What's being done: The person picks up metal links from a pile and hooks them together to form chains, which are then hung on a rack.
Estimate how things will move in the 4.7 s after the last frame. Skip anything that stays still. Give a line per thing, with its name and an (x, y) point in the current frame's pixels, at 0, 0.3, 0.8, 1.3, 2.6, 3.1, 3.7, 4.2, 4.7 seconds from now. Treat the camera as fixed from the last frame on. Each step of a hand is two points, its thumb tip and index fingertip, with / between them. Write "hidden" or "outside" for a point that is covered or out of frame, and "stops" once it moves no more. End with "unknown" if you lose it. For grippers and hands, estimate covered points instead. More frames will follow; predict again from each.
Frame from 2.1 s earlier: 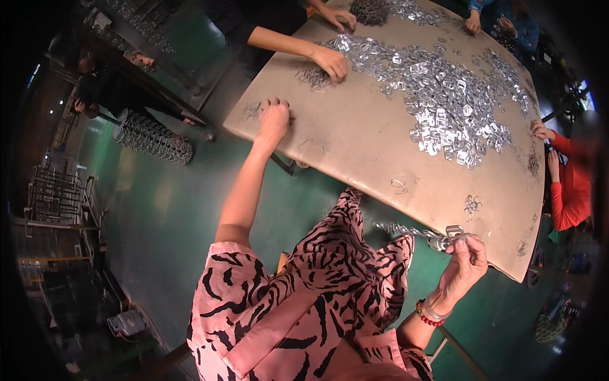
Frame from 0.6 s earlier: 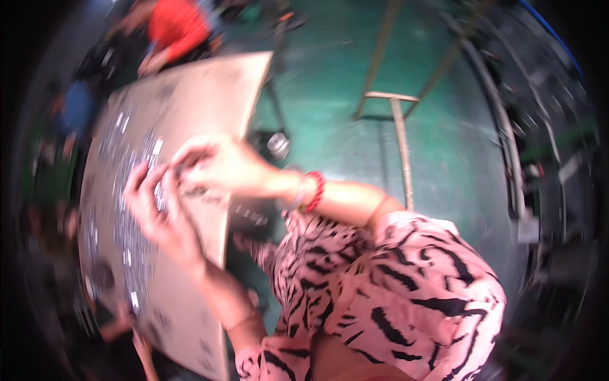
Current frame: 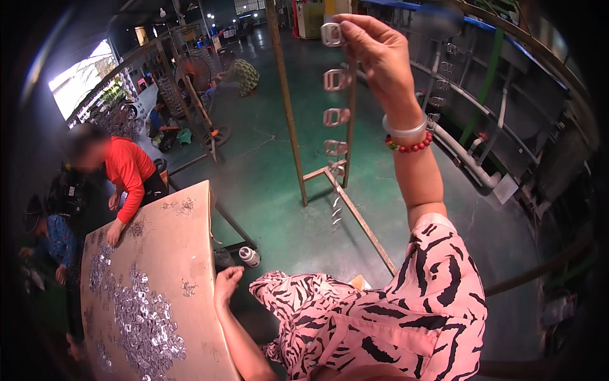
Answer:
long chain of metal links: (335, 119) (430, 89) (439, 104) hidden hidden hidden hidden hidden hidden
left hand: (238, 273)/(239, 269) (244, 288)/(244, 282) (246, 284)/(245, 278) (229, 296)/(228, 285) outside outside/(181, 378) outside (167, 376)/(171, 377) (165, 379)/(170, 380)
right hand: (344, 24)/(336, 17) (435, 3)/outside (419, 71)/(418, 63) (324, 58)/(328, 49) (166, 360)/(161, 359) (188, 362)/(180, 368) (161, 343)/(158, 347) outside/(119, 379) outside

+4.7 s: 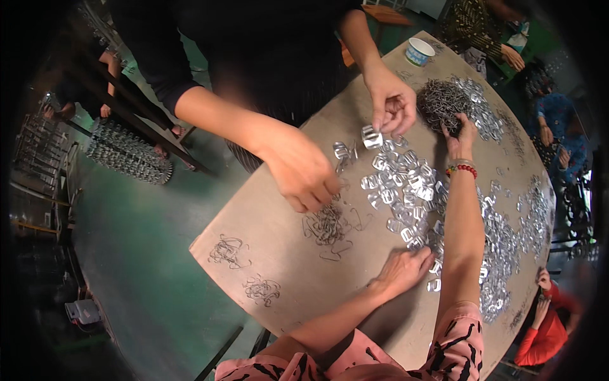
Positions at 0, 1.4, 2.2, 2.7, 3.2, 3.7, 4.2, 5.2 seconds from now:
tangled bundle of wire hooks: (442, 105) (411, 306) (407, 305) (425, 305) (424, 308) (432, 311) (449, 313) (462, 339)
left hand: (431, 255)/(423, 258) (400, 279)/(398, 267) (381, 295)/(412, 272) (390, 297)/(425, 261) (393, 286)/(401, 271) (393, 273)/(403, 258) (403, 291)/(408, 269) (396, 298)/(414, 264)
right hand: (456, 111)/(461, 110) (434, 324)/(447, 309) (415, 326)/(447, 291) (438, 324)/(465, 293) (444, 333)/(465, 313) (455, 330)/(476, 312) (469, 337)/(491, 312) (487, 346)/(511, 327)

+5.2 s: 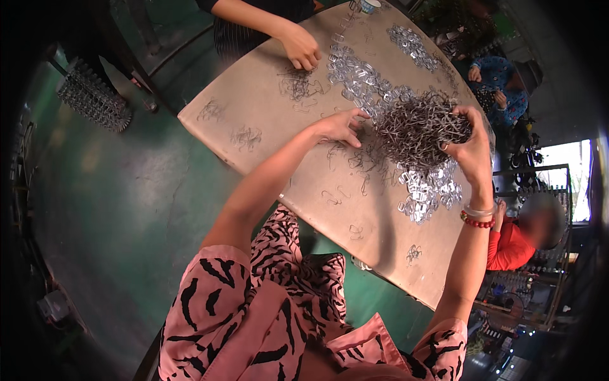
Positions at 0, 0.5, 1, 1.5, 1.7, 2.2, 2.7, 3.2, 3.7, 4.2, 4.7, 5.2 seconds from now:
tangled bundle of wire hooks: (422, 130) (400, 143) (396, 130) (405, 123) (398, 129) (407, 114) (392, 126) (387, 122) (433, 125) (405, 131) (405, 125) (413, 126)
left hand: (358, 144)/(368, 119) (362, 133)/(364, 120) (359, 129)/(364, 113) (359, 146)/(367, 120) (354, 136)/(362, 114) (359, 139)/(366, 115) (353, 129)/(357, 102) (354, 114)/(360, 104) (356, 132)/(359, 113) (372, 131)/(377, 115) (369, 137)/(377, 118) (359, 127)/(361, 107)
right hand: (447, 144)/(455, 114) (426, 152)/(431, 124) (424, 144)/(435, 119) (437, 139)/(452, 115) (426, 144)/(441, 118) (435, 132)/(451, 107) (415, 127)/(432, 105) (414, 123)/(433, 102) (457, 131)/(466, 108) (426, 140)/(443, 121) (428, 136)/(445, 113) (429, 135)/(444, 111)

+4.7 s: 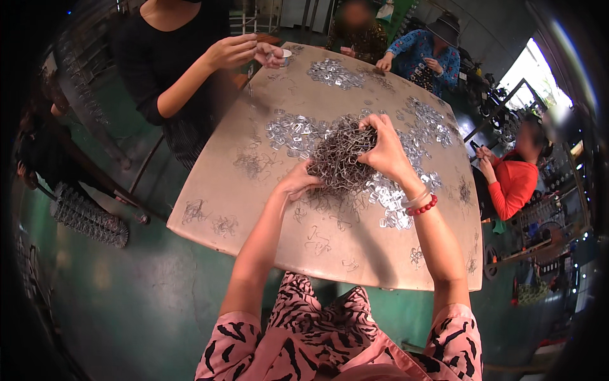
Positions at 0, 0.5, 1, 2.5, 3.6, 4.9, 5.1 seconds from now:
tangled bundle of wire hooks: (344, 156) (345, 157) (343, 157) (347, 155) (361, 144) (347, 147) (349, 149)
left hand: (323, 181)/(324, 160) (311, 177)/(306, 158) (312, 173)/(312, 158) (328, 175)/(330, 157) (325, 190)/(315, 166) (317, 163)/(313, 150) (315, 166)/(313, 153)
right hand: (362, 156)/(365, 129) (363, 155)/(365, 128) (363, 152)/(364, 125) (369, 157)/(368, 132) (383, 143)/(395, 123) (369, 147)/(383, 132) (372, 151)/(386, 138)

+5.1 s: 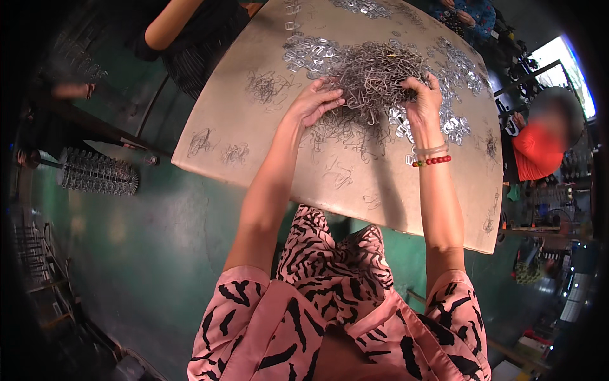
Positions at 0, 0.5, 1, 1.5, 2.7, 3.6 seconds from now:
tangled bundle of wire hooks: (377, 77) (378, 79) (380, 80) (387, 81) (403, 71) (395, 75)
left hand: (338, 91)/(336, 79) (352, 96)/(351, 78) (332, 108)/(324, 89) (344, 105)/(338, 88) (344, 112)/(341, 94) (351, 98)/(353, 81)
right hand: (404, 81)/(420, 70) (408, 86)/(424, 70) (401, 87)/(420, 70) (406, 83)/(421, 67) (426, 74)/(439, 53) (421, 76)/(432, 53)

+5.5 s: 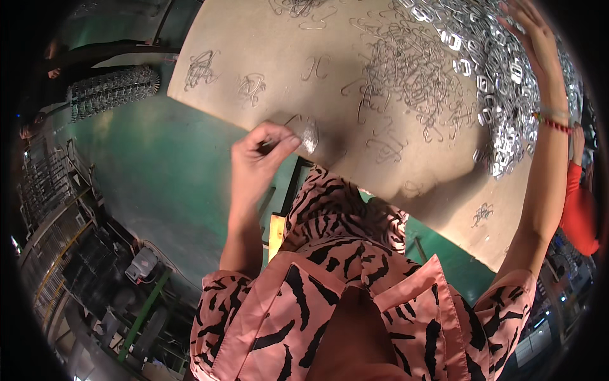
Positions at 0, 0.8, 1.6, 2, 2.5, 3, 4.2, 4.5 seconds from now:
silver metal link with wire hook: (309, 139) (349, 127) (428, 213) (436, 216) (431, 209) (427, 237) (430, 227) (436, 236)
silver metal link: hidden (492, 151) (441, 184) (442, 212) (437, 206) (431, 233) (434, 226) (439, 233)
silver metal link: hidden hidden hidden hidden hidden (484, 151) (445, 221) (441, 226)
left hand: (295, 140)/(290, 138) (350, 131)/(339, 124) (429, 218)/(432, 213) (436, 215)/(439, 212) (436, 206)/(438, 201) (427, 231)/(430, 228) (397, 125)/(398, 119) (418, 133)/(419, 124)

